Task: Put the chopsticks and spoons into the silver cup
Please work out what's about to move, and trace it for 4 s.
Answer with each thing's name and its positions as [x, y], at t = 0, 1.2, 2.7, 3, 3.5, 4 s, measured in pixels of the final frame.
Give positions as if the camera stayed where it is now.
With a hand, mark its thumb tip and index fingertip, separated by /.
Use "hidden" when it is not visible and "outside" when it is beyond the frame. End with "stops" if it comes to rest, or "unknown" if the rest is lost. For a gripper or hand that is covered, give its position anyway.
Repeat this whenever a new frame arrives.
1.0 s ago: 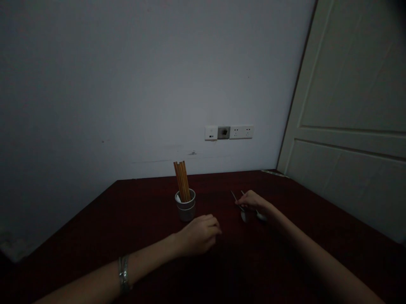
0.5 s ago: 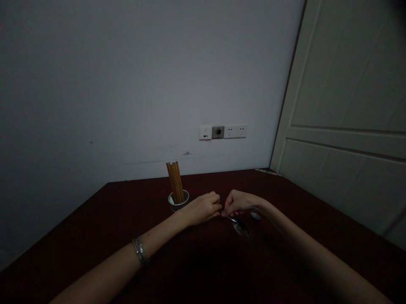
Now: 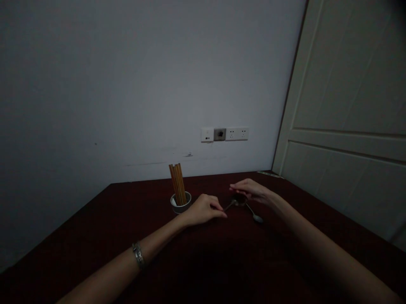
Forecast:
metal spoon: [228, 207] [209, 195] [184, 191] [185, 191] [186, 195] [180, 201]
left hand: [227, 217]/[224, 216] [214, 207]/[213, 209] [185, 212]/[177, 194] [186, 212]/[179, 195] stops
right hand: [231, 187]/[231, 193] [209, 196]/[210, 200] [187, 193]/[187, 193] [187, 193]/[188, 193] [187, 196]/[189, 195] [182, 203]/[184, 201]

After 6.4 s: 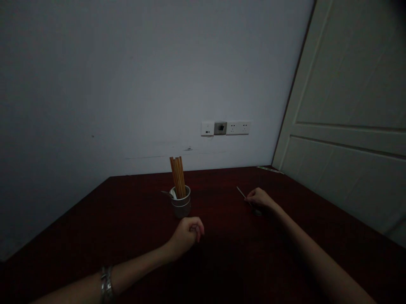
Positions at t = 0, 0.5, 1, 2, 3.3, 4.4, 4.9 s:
metal spoon: [249, 201] [248, 200] [241, 197] [222, 191] [197, 164] [181, 191] [182, 193]
left hand: [193, 236]/[202, 234] [213, 224]/[220, 221] [219, 207]/[227, 206] [228, 200]/[226, 208] [170, 210]/[163, 199] [184, 205]/[178, 192] [183, 206]/[178, 193]

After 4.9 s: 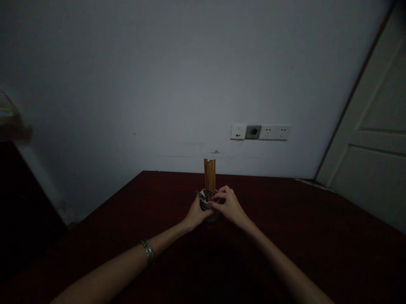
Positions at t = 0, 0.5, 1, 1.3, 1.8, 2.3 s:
left hand: [214, 209]/[208, 195] [216, 210]/[210, 194] [215, 211]/[207, 192] [205, 223]/[204, 196] [179, 199]/[182, 193] [181, 197]/[183, 192]
right hand: [211, 203]/[210, 200] [212, 203]/[211, 201] [219, 205]/[217, 196] [233, 205]/[229, 199] [237, 209]/[236, 202] unknown

